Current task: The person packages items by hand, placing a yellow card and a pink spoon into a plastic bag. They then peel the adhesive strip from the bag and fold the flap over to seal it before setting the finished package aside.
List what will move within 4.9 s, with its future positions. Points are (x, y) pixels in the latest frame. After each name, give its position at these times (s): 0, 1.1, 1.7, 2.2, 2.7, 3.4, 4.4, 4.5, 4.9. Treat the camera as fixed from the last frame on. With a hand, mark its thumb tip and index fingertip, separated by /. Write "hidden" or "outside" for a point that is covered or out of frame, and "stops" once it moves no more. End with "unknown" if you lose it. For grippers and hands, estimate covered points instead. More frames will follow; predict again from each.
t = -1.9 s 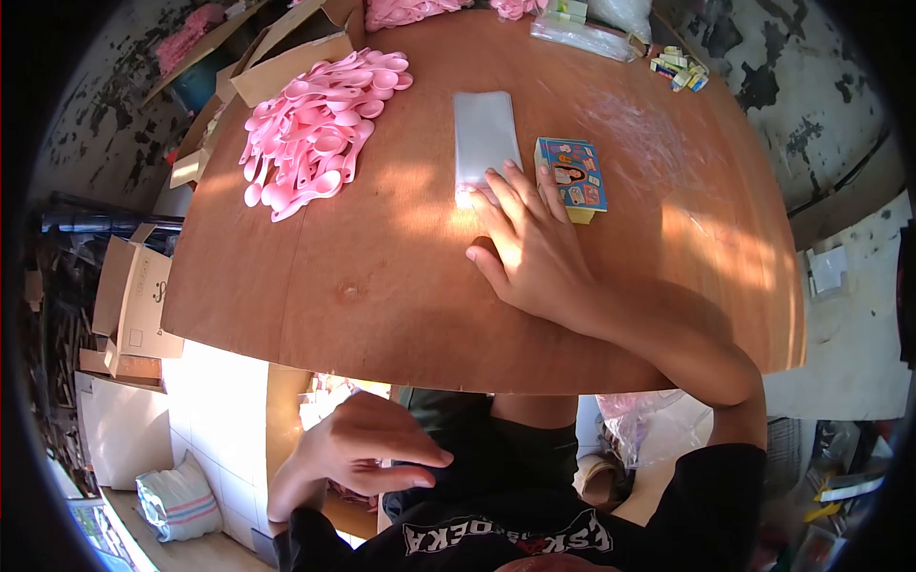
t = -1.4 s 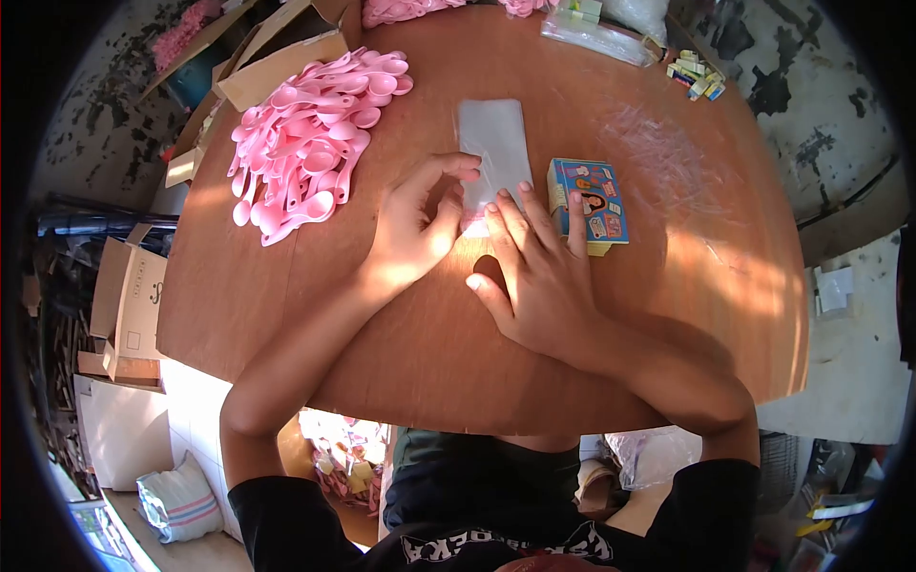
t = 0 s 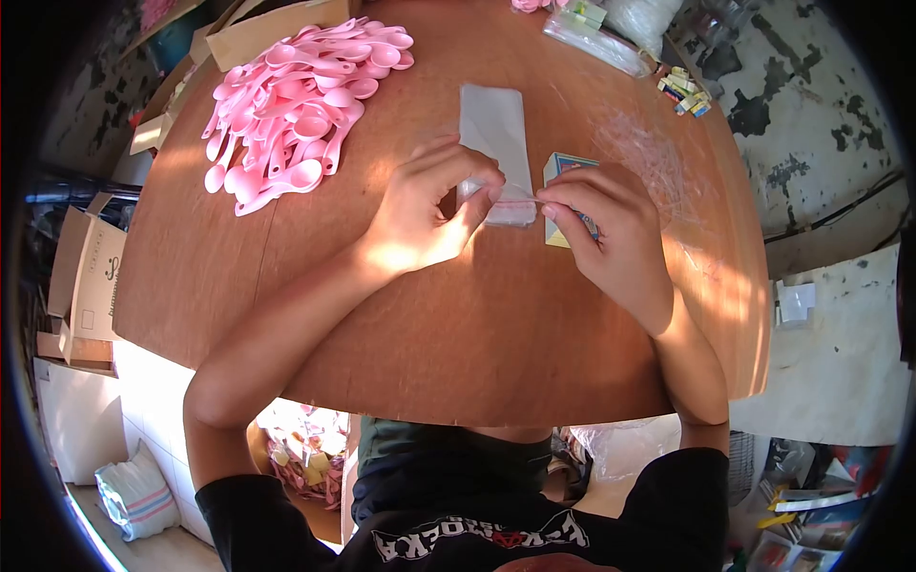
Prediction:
clear plastic bag: (479, 190) (472, 184) (472, 197) (481, 202) (496, 224) (511, 244) (459, 265) (460, 266) (465, 273)
yellow card with blue printed front: (575, 189) (602, 153) (545, 192) (576, 168) (532, 211) (487, 226) (479, 259) stops
left hand: (486, 188)/(491, 181) (484, 177)/(489, 176) (502, 204)/(501, 200) (498, 205)/(505, 199) (520, 229)/(518, 216) (537, 256)/(543, 208) (499, 213)/(503, 178) (499, 215)/(499, 173) (498, 217)/(504, 187)
right hand: (551, 210)/(557, 194) (655, 162)/(657, 154) (595, 186)/(597, 178) (639, 174)/(645, 167) (594, 202)/(600, 186) (550, 269)/(532, 237) (354, 148)/(346, 144) (354, 148)/(349, 147) (343, 171)/(340, 165)

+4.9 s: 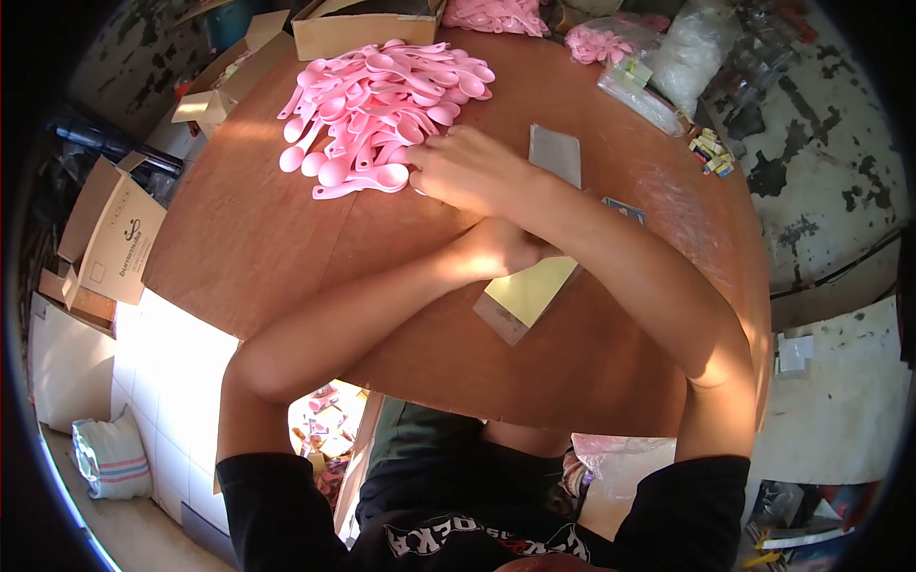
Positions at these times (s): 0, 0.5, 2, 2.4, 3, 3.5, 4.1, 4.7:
clear plastic bag: (531, 286) (532, 281) (572, 306) (572, 308) (715, 209) (605, 314) (553, 337) (549, 354)
yellow card with blue printed front: (532, 283) (530, 283) (567, 312) (565, 319) (706, 217) (588, 342) (531, 352) (531, 370)
pink plastic spoon: (419, 160) (509, 144) (646, 247) (615, 270) (742, 215) (611, 316) (574, 331) (574, 349)
left hand: (564, 243)/(570, 219) (571, 248)/(578, 218) (599, 290)/(617, 248) (603, 287)/(615, 248) (560, 198)/(562, 179) (557, 193)/(604, 232) (582, 294)/(605, 283) (587, 317)/(608, 299)
right hand: (431, 180)/(427, 174) (518, 144)/(524, 110) (674, 234)/(689, 214) (640, 246)/(642, 232) (771, 180)/(770, 163) (666, 245)/(641, 231) (626, 278)/(627, 265) (617, 302)/(625, 304)

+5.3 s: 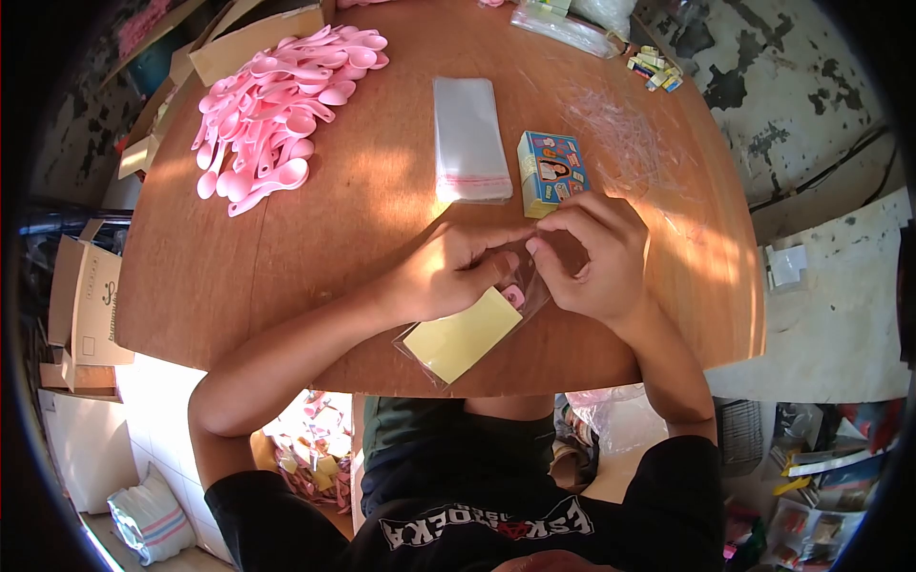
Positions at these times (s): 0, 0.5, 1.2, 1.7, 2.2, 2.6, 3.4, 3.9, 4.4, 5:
clear plastic bag: (477, 313) (479, 318) (497, 295) (503, 288) (511, 283) (603, 179) (524, 258) (523, 268) (520, 267) (524, 250)
yellow card with blue printed front: (462, 333) (464, 337) (484, 317) (488, 315) (495, 310) (566, 192) (515, 289) (520, 280) (519, 275) (522, 258)
pink plastic spoon: (508, 299) (509, 304) (518, 274) (524, 270) (534, 267) (620, 182) (540, 240) (538, 230) (536, 224) (545, 208)
thin adhesive backing strip: hidden hidden (615, 205) (660, 147) hidden hidden hidden hidden hidden hidden
left hand: (512, 260)/(546, 237) (511, 270)/(539, 245) (511, 236)/(533, 209) (512, 234)/(524, 201) (505, 222)/(521, 190) (456, 173)/(504, 182) (527, 264)/(531, 233) (498, 217)/(507, 214) (484, 219)/(503, 217) (510, 235)/(513, 181)
right hand: (547, 240)/(559, 232) (548, 242)/(552, 240) (646, 191)/(649, 186) (657, 145)/(653, 129) (561, 239)/(557, 232) (674, 172)/(679, 156) (562, 227)/(551, 218) (562, 222)/(550, 209) (566, 232)/(550, 222) (560, 238)/(557, 209)

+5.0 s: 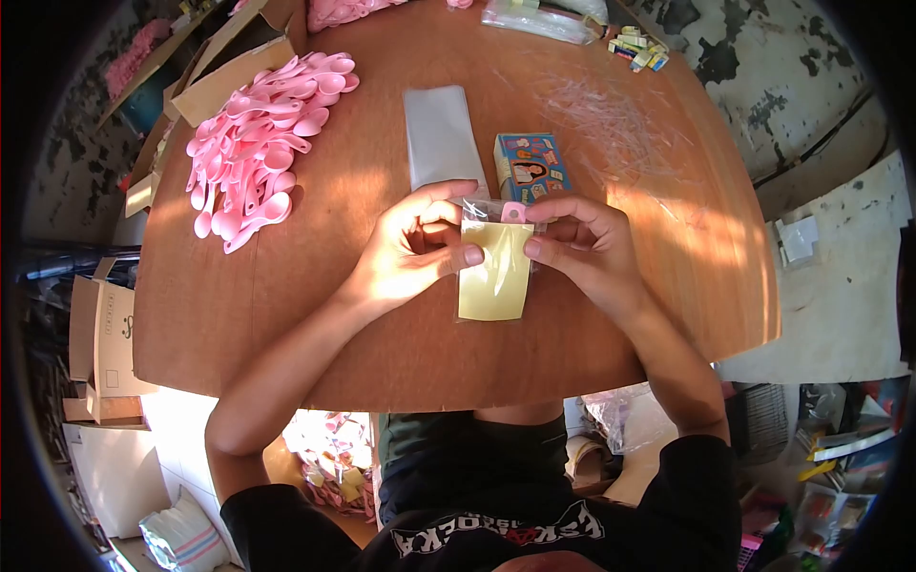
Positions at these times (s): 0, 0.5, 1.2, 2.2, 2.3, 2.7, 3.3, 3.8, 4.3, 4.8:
clear plastic bag: (495, 262) (462, 510) hidden hidden hidden hidden hidden hidden hidden hidden
yellow card with blue printed front: (494, 270) (462, 510) hidden hidden hidden hidden hidden hidden hidden hidden
clear plastic bag: hidden (444, 147) (444, 147) (434, 154) (432, 166) (423, 147) (463, 249) (471, 252) (458, 266) (465, 261)
yellow card with blue printed front: hidden (530, 163) (530, 163) (530, 163) (530, 163) (537, 165) (550, 164) (527, 187) (472, 261) (459, 270)
left hand: (479, 248)/(478, 192) (443, 515)/(467, 503) (444, 424)/(455, 400) (423, 192)/(427, 177) (411, 178)/(415, 167) (394, 160)/(400, 140) (452, 241)/(469, 219) (460, 246)/(476, 209) (467, 259)/(481, 217) (477, 252)/(491, 205)
right hand: (531, 245)/(525, 215) (578, 214)/(571, 181) (434, 243)/(440, 189) (457, 217)/(441, 183) (492, 190)/(479, 161) (539, 209)/(537, 192) (574, 160)/(575, 145) (565, 171)/(562, 158) (498, 238)/(494, 221) (497, 270)/(475, 234)

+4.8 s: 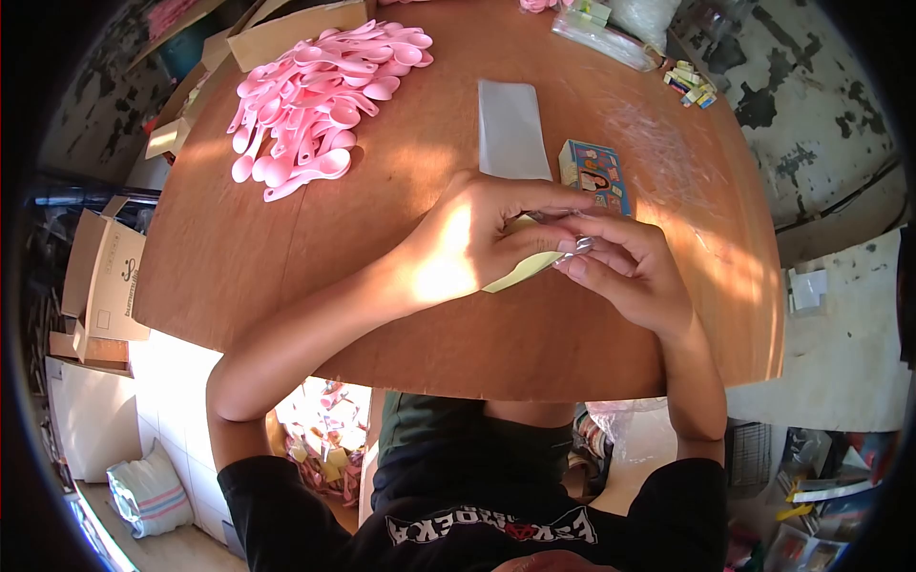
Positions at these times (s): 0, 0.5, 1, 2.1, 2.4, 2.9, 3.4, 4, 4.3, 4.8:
clear plastic bag: (530, 252) (512, 255) (489, 273) (492, 263) (500, 266) (500, 269) (493, 274) (502, 263) (501, 265) (500, 244)
yellow card with blue printed front: (520, 260) (494, 280) (498, 285) (500, 275) (500, 275) (499, 278) (494, 281) (504, 279) (505, 281) (498, 273)
pink plastic spoon: hidden hidden hidden (642, 123) (606, 169) (598, 189) (571, 211) (581, 158) (573, 163) (562, 140)
left hand: (564, 243)/(582, 202) (570, 268)/(588, 187) (548, 261)/(554, 226) (547, 254)/(553, 220) (548, 260)/(552, 225) (549, 266)/(559, 227) (553, 257)/(557, 231) (546, 228)/(559, 201) (543, 217)/(555, 199) (535, 192)/(550, 198)
right hand: (576, 263)/(559, 226) (558, 259)/(546, 238) (389, 125)/(381, 113) (645, 120)/(623, 103) (618, 175)/(610, 167) (610, 189)/(611, 180) (583, 210)/(575, 197) (601, 133)/(604, 105) (590, 134)/(601, 103) (583, 105)/(607, 83)

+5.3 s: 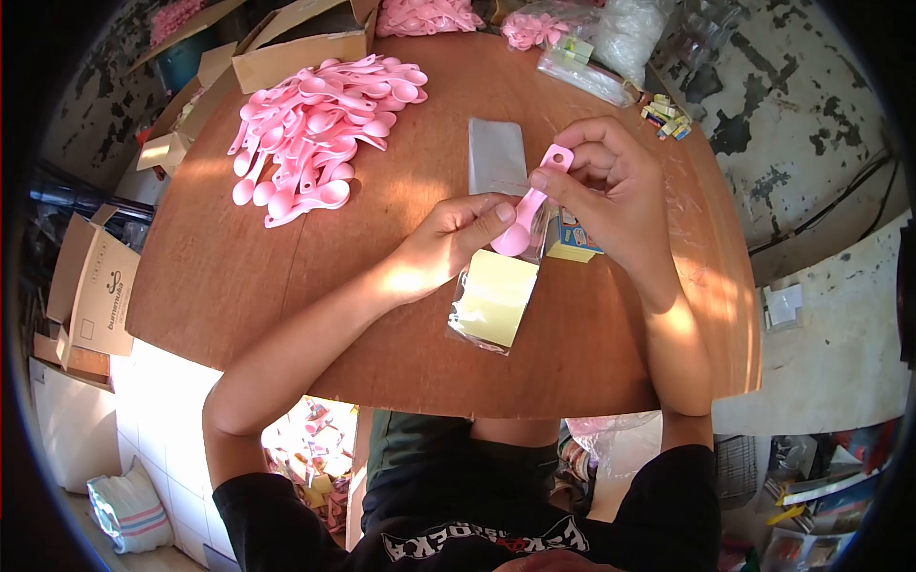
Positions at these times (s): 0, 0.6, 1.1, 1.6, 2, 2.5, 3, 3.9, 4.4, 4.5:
clear plastic bag: (499, 279) (503, 284) (593, 183) (563, 368) (520, 377) (527, 379) (529, 390) (518, 393) (539, 376) (539, 386)
yellow card with blue printed front: (495, 297) (495, 311) (570, 201) (541, 415) (511, 416) (521, 415) (524, 425) (520, 441) (542, 419) (546, 422)
pink plastic spoon: (531, 202) (509, 252) (585, 186) (553, 372) (516, 373) (521, 373) (517, 383) (509, 405) hidden hidden
thin adhesive backing strip: hidden hidden hidden hidden hidden hidden (534, 318) (717, 203) hidden hidden
left hand: (512, 211)/(537, 219) (503, 202)/(544, 226) (490, 195)/(523, 195) (563, 353)/(583, 269) (524, 315)/(537, 305) (521, 334)/(519, 315) (524, 365)/(531, 332) (504, 382)/(493, 338) (533, 366)/(512, 307) (540, 377)/(512, 305)
right hand: (538, 172)/(557, 149) (527, 208)/(521, 198) (675, 133)/(672, 118) (595, 303)/(581, 289) (542, 310)/(533, 298) (543, 318)/(552, 315) (549, 331)/(558, 321) (766, 214)/(763, 204) (560, 364)/(545, 327) (553, 379)/(545, 342)

